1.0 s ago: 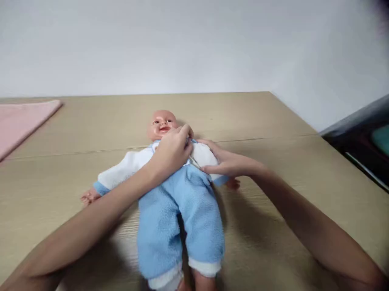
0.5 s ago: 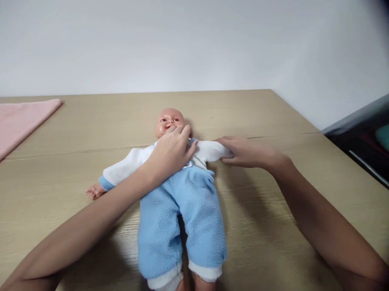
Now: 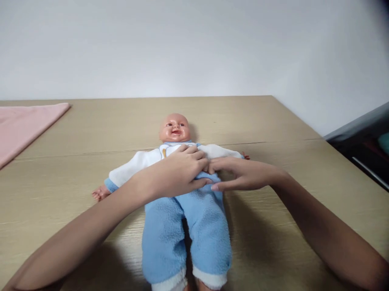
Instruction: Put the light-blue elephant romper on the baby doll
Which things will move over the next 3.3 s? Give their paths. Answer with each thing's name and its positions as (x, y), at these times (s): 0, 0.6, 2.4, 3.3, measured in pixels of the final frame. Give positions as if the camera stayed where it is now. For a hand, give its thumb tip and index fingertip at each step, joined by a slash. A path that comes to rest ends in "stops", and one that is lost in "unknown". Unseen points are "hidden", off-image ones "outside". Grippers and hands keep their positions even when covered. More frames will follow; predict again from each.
baby doll in white outfit: (181, 179) (181, 174) (181, 164) (145, 165)
light-blue elephant romper: (185, 210) (189, 199) (185, 211) (135, 209)
left hand: (212, 180)/(205, 173) (202, 160)/(202, 152) (161, 84)/(173, 105) (104, 105)/(121, 119)
right hand: (211, 185)/(216, 181) (211, 165)/(216, 166) (226, 139)/(226, 139) (171, 188)/(173, 177)

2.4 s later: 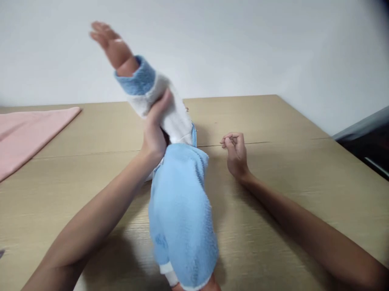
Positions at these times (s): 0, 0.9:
baby doll in white outfit: (179, 162) (147, 164)
light-blue elephant romper: (182, 206) (137, 204)
left hand: (159, 87)/(172, 106) (109, 107)/(125, 120)
right hand: (227, 139)/(227, 139) (170, 185)/(173, 175)

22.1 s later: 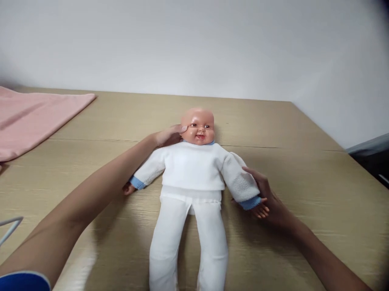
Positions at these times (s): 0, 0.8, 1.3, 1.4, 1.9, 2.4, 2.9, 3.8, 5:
baby doll in white outfit: (192, 194) (191, 168) (192, 173) (187, 174) stops
light-blue elephant romper: hidden hidden hidden hidden hidden hidden outside hidden (210, 128)
left hand: (187, 128)/(199, 134) (189, 115)/(192, 117) unknown
right hand: (240, 201)/(243, 171) (243, 189)/(243, 170) (242, 188)/(242, 168) (242, 187)/(243, 167) (241, 181)/(245, 163) unknown

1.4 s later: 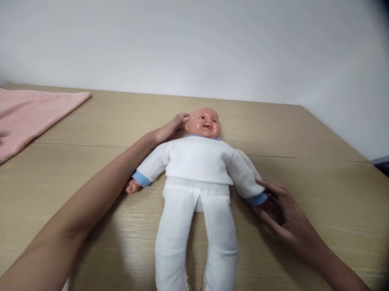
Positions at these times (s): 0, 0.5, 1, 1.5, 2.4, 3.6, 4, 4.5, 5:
light-blue elephant romper: hidden hidden hidden outside hidden (255, 156) hidden hidden hidden
left hand: (183, 112)/(194, 119) (142, 113)/(147, 122) (93, 181)/(95, 188) unknown

